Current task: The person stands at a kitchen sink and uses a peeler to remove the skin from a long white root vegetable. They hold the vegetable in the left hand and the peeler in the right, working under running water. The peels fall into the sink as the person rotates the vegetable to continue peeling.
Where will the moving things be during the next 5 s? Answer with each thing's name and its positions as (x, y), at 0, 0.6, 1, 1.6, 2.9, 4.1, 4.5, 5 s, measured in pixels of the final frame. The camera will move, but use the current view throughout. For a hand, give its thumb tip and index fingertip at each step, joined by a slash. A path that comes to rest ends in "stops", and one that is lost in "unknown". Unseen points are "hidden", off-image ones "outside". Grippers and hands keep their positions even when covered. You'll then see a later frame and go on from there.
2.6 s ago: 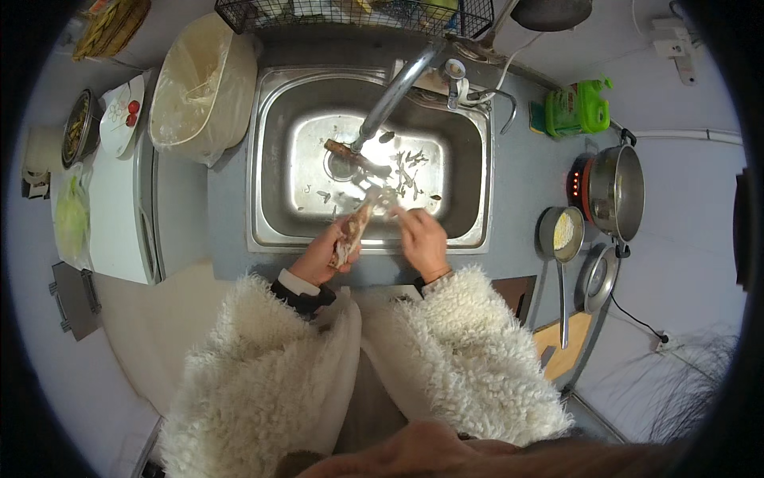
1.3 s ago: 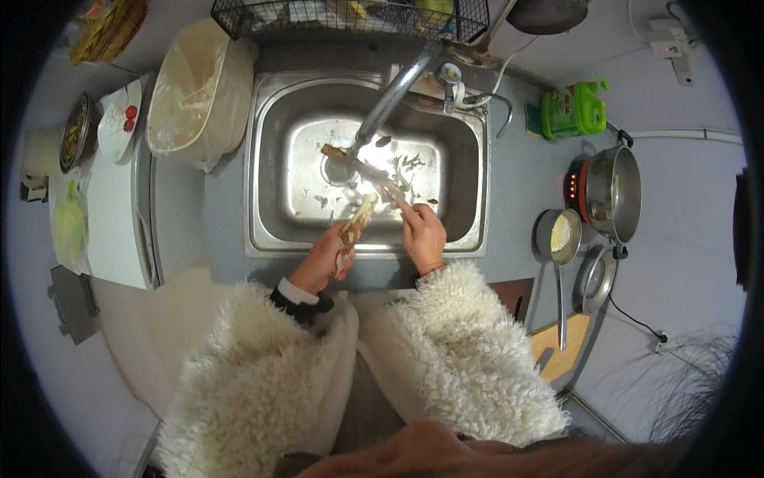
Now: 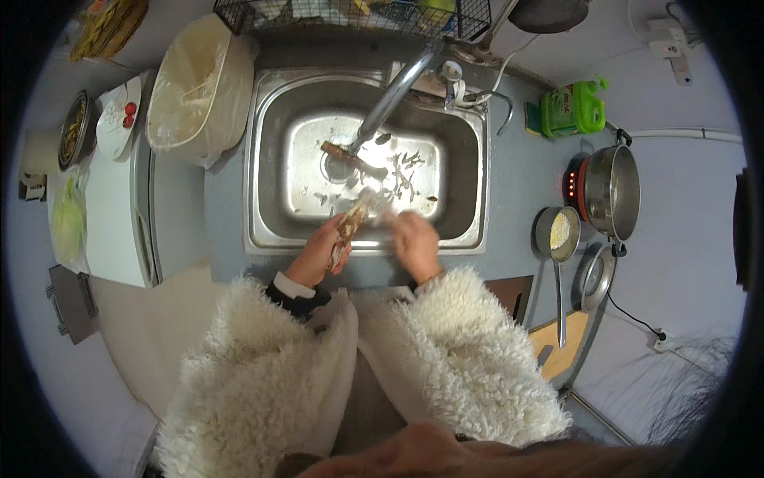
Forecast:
long white root vegetable (yam): (349, 227) (350, 225) (360, 206) (376, 239) (360, 223) stops
metal peeler: (382, 209) (401, 194) (399, 217) (407, 174) (376, 249) (378, 236) stops
left hand: (336, 227)/(352, 218) (337, 232)/(352, 220) (379, 231)/(375, 200) (378, 225)/(395, 226) (349, 212)/(371, 206) (341, 208)/(359, 201) (343, 210)/(362, 202) (336, 206)/(361, 197)
right hand: (399, 231)/(388, 212) (412, 219)/(406, 202) (388, 235)/(379, 229) (395, 209)/(388, 200) (389, 262)/(389, 246) (392, 251)/(394, 236) stops

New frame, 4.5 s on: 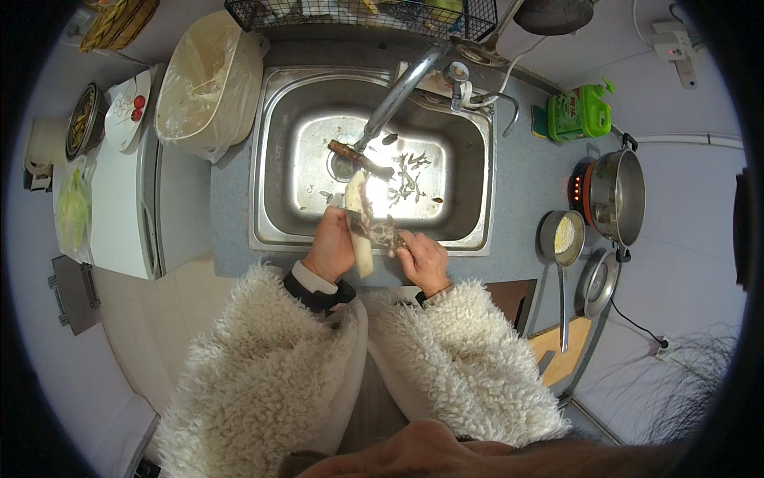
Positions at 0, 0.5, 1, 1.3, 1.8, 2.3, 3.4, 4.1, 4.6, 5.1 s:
metal peeler: (384, 234) (382, 239) (382, 234) (385, 230) (383, 232) (409, 204) (390, 240) (384, 250) (392, 242) (399, 239)
left hand: (348, 208)/(367, 200) (342, 204)/(367, 196) (344, 207)/(370, 199) (349, 215)/(373, 210) (353, 213)/(376, 209) (355, 218)/(378, 213) (350, 206)/(371, 204) (348, 210)/(368, 212) (352, 211)/(372, 203) (353, 211)/(377, 206)
right hand: (398, 249)/(400, 234) (394, 253)/(395, 237) (395, 249)/(396, 233) (399, 242)/(400, 227) (397, 246)/(397, 231) (415, 226)/(418, 212) (404, 254)/(403, 238) (396, 262)/(397, 245) (403, 252)/(406, 237) (412, 252)/(412, 238)

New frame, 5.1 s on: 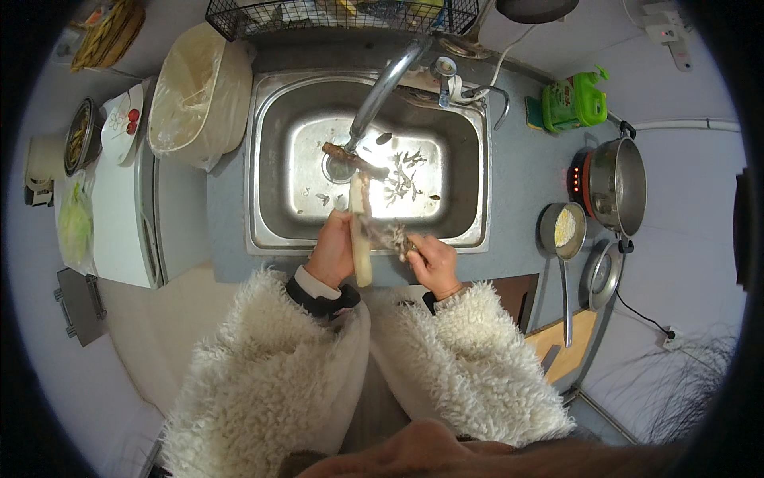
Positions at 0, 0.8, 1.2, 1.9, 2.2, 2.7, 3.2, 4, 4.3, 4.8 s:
long white root vegetable (yam): (361, 229) (367, 226) (366, 234) (365, 235) (363, 231) (365, 235) (364, 237) (366, 240) (366, 242) (368, 246)
metal peeler: (395, 239) (389, 240) (396, 228) (428, 200) (393, 239) (399, 223) (404, 210) (416, 195) (406, 199) (389, 208)
left hand: (347, 213)/(371, 207) (356, 212)/(380, 208) (360, 214)/(384, 208) (359, 216)/(380, 216) (351, 206)/(374, 204) (355, 216)/(371, 212) (355, 218)/(376, 218) (358, 227)/(373, 210) stops
right hand: (409, 252)/(408, 238) (403, 251)/(405, 233) (410, 240)/(412, 225) (426, 226)/(428, 212) (413, 248)/(411, 233) (414, 238)/(416, 222) (416, 227)/(420, 212) (421, 218)/(427, 205) (414, 222)/(421, 207) (408, 223)/(413, 208)

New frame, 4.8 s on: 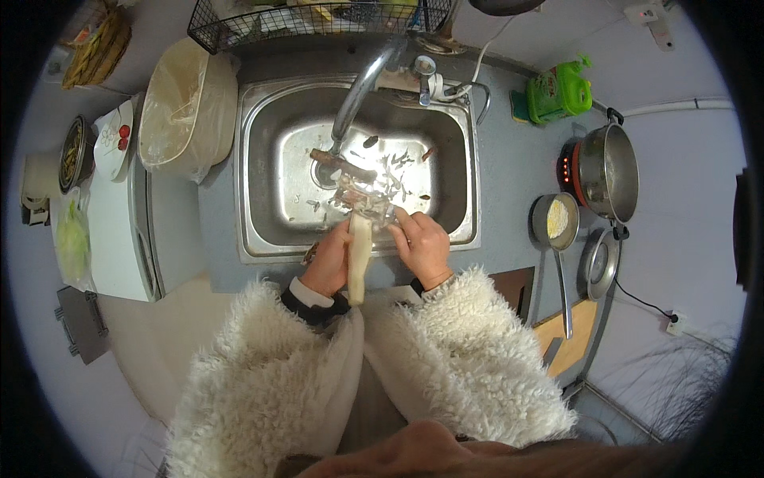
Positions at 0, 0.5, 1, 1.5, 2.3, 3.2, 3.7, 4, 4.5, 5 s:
long white root vegetable (yam): (359, 249) (356, 241) (353, 244) (352, 243) (350, 233) (353, 232) (355, 228) (354, 236) stops
metal peeler: (377, 209) (390, 202) (400, 195) (403, 193) (383, 220) (376, 229) (369, 236) (376, 226) (371, 229) (370, 230)
left hand: (350, 232)/(364, 220) (350, 232)/(366, 220) (348, 230)/(366, 223) (347, 227)/(371, 217) (339, 215)/(360, 206) (337, 205)/(366, 203) (343, 208)/(368, 209) (341, 206)/(368, 211) (344, 209)/(371, 208) (343, 212)/(366, 214)
right hand: (397, 223)/(402, 208) (403, 220)/(407, 207) (408, 213)/(413, 202) (409, 211)/(414, 199) (402, 233)/(405, 216) (389, 249)/(390, 230) (392, 244)/(393, 225) (392, 238)/(395, 220) (388, 242)/(390, 222) (387, 243)/(388, 224)

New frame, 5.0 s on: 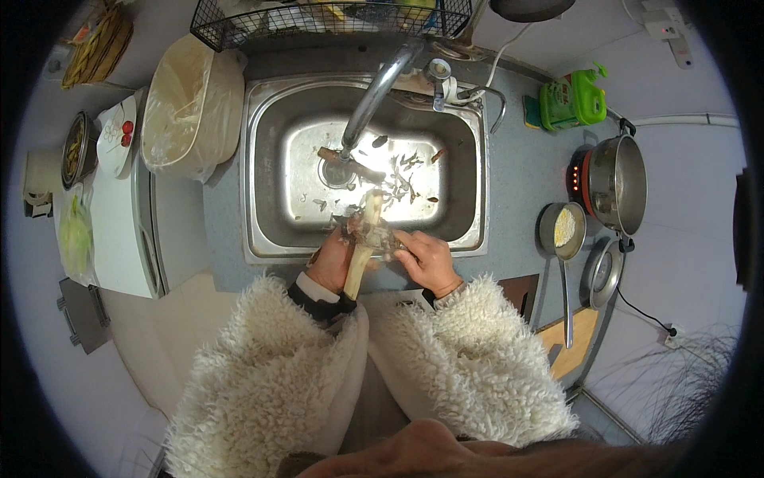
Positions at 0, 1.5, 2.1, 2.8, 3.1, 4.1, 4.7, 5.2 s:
long white root vegetable (yam): (363, 246) (364, 255) (364, 251) (371, 248) (370, 247) (364, 239) (355, 216) (352, 187)
metal peeler: (378, 237) (388, 217) (404, 197) (409, 196) (414, 197) (390, 214) (401, 182) (398, 177)
faucet lever handle: (438, 88) (438, 88) (438, 88) (438, 88) (438, 88) (438, 88) (438, 88) (418, 81)
left hand: (352, 217)/(375, 219) (361, 235)/(376, 215) (359, 234)/(379, 213) (365, 240)/(387, 227) (361, 237)/(385, 229) (356, 225)/(386, 220) (347, 211)/(366, 206) (347, 176)/(361, 171)
right hand: (396, 250)/(397, 231) (412, 223)/(415, 208) (414, 221)/(419, 207) (415, 221)/(421, 207) (417, 222)/(421, 208) (414, 219)/(415, 204) (412, 183)/(412, 175) (407, 91)/(401, 108)

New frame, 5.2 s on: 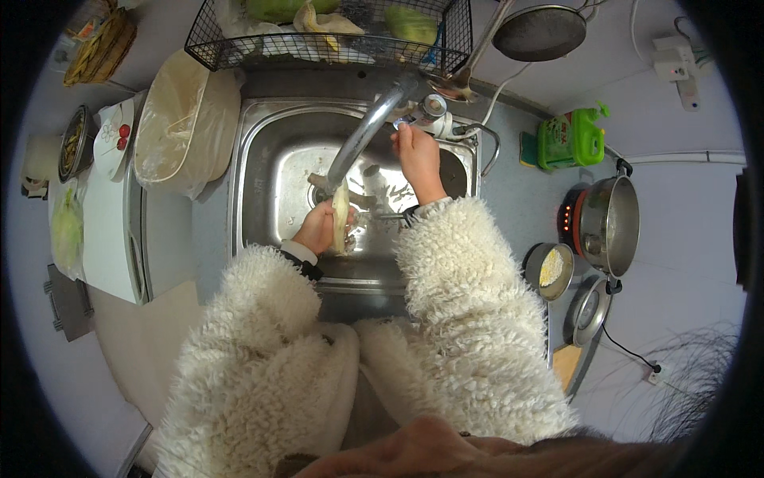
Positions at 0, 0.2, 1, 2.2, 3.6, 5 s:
long white root vegetable (yam): (340, 216) (346, 213) (327, 185) (323, 223) (326, 214) (316, 229)
left hand: (335, 205)/(350, 200) (341, 193)/(353, 192) (320, 163)/(331, 168) (331, 198)/(340, 200) (331, 227)/(327, 209) (309, 213)/(322, 210)
right hand: (402, 125)/(395, 141) (396, 134)/(381, 139) (364, 187)/(354, 188) (327, 179)/(330, 172) (330, 182)/(318, 186) (351, 208)/(351, 201)

